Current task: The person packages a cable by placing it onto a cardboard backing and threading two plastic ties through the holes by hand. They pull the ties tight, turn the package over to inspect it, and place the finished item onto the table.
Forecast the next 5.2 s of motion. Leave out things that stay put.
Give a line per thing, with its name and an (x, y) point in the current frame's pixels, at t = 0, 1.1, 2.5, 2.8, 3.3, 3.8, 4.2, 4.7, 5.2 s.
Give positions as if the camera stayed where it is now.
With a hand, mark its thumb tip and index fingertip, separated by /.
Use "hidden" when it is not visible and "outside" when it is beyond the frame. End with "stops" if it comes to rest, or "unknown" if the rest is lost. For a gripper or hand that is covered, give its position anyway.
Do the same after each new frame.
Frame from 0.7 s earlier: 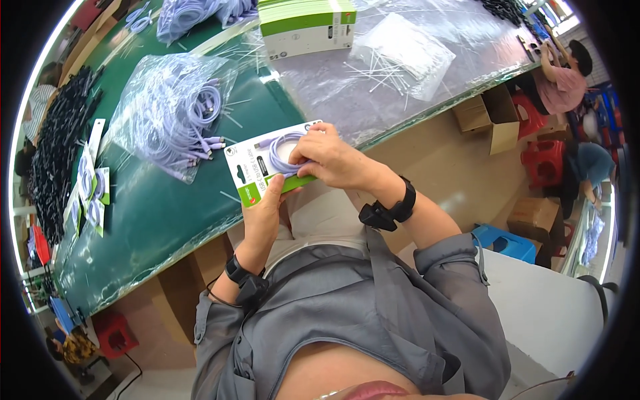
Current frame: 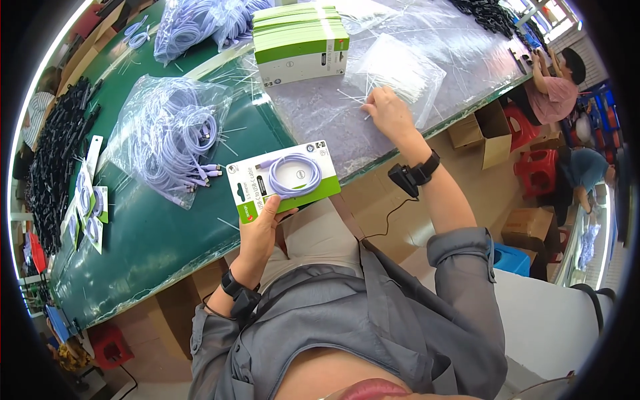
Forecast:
green and white cardboard backing: (283, 180) (243, 136) (227, 131) (225, 131) (223, 131) (258, 130) (263, 142) (263, 168) (263, 171)
coiled purple cable: (293, 175) (240, 127) hidden hidden hidden (239, 137) (265, 137) (277, 158) (279, 165)
white plastic tie: (355, 98) (269, 159) (240, 177) (240, 175) (241, 171) (264, 178) (282, 184) (289, 204) (287, 200)
white plastic tie: hidden (261, 78) (254, 138) (254, 138) (254, 138) hidden hidden hidden hidden
left hand: (274, 196)/(270, 178) (227, 162)/(242, 152) (228, 177)/(233, 164) unknown
right hand: (368, 105)/(373, 101) (284, 162)/(279, 158) (260, 171)/(256, 168) unknown

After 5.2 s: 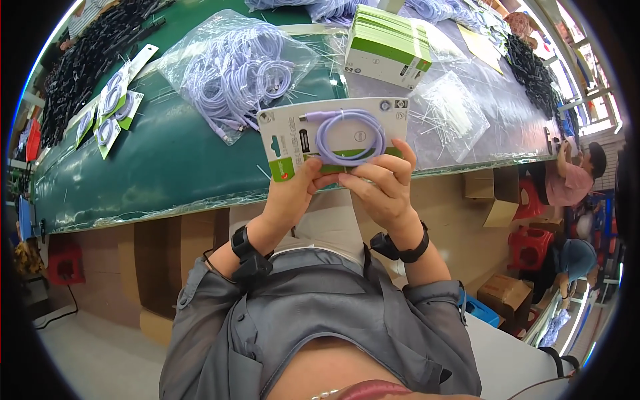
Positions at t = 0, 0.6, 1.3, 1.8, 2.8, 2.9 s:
green and white cardboard backing: (334, 136) (379, 200) (381, 217) (342, 163) (375, 205) (366, 197)
coiled purple cable: (350, 137) hidden hidden (359, 166) hidden hidden
white plastic tie: (346, 170) hidden hidden (361, 185) hidden hidden
white plastic tie: hidden (397, 152) (406, 185) (338, 122) (361, 139) (362, 139)
left hand: (318, 161)/(324, 146) (343, 197)/(360, 178) (348, 210)/(365, 199) (322, 185)/(326, 167) (337, 204)/(344, 187) (333, 201)/(339, 182)
right hand: (356, 180)/(347, 178) (350, 187)/(353, 173) (362, 202)/(370, 174) (366, 187)/(373, 181) (367, 193)/(373, 180) (367, 192)/(374, 180)

